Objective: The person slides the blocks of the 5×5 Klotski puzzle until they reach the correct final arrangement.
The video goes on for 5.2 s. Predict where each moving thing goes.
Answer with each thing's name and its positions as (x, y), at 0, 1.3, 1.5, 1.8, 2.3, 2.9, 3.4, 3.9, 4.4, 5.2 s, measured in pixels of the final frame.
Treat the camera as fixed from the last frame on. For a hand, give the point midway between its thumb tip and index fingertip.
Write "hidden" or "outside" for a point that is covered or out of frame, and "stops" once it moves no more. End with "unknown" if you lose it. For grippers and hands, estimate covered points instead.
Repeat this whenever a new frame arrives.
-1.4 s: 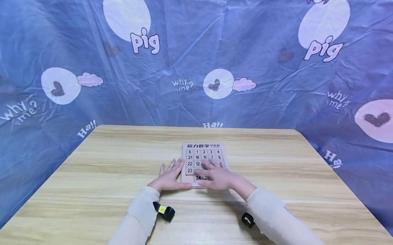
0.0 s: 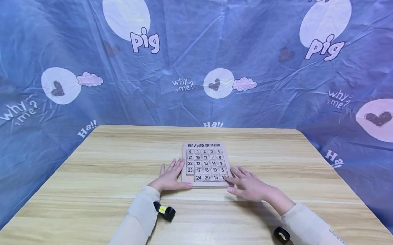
number 7 tile: (212, 157) (212, 157) (212, 157) (212, 157) (212, 157) (212, 157) (212, 157) (208, 157) (204, 157) (205, 157)
number 8 tile: (220, 157) (220, 157) (220, 157) (220, 157) (220, 157) (220, 157) (220, 157) (216, 157) (212, 157) (212, 157)
number 11 tile: (205, 157) (205, 157) (205, 157) (205, 157) (205, 157) (205, 157) (205, 157) (201, 157) (197, 157) (197, 157)
number 16 tile: (198, 157) (198, 157) (198, 157) (198, 157) (198, 157) (198, 157) (198, 157) (194, 157) (190, 157) (190, 157)
right hand: (230, 185) (192, 163) unknown

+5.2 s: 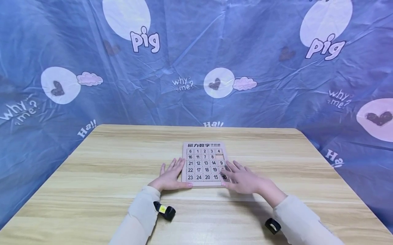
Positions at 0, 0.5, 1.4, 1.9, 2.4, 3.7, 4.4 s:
number 23 tile: (190, 178) (190, 178) (190, 178) (190, 178) (190, 178) (199, 177) hidden
right hand: (225, 178) (229, 187) (227, 181) (226, 177) (204, 182) (202, 187) (195, 170)

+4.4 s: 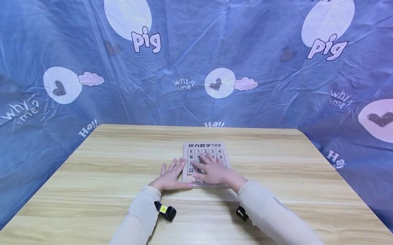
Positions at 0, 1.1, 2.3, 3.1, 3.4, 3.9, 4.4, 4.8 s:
number 9 tile: (221, 157) (221, 157) (221, 157) (213, 157) stops
right hand: (196, 170) (193, 169) (224, 161) (217, 162) unknown

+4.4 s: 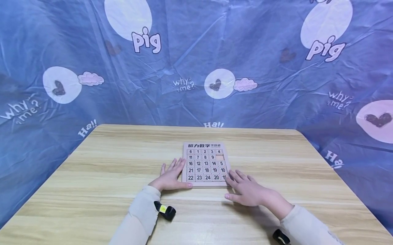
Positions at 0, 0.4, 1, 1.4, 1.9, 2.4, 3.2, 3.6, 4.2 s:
number 15 tile: (225, 178) (224, 174) (223, 170) stops
number 22 tile: (190, 178) (190, 178) (190, 178) (190, 178) (190, 178) (191, 177) (199, 177) stops
right hand: (229, 187) (228, 185) (227, 181) (222, 174) (193, 176) (192, 185) (201, 184) (198, 171) unknown

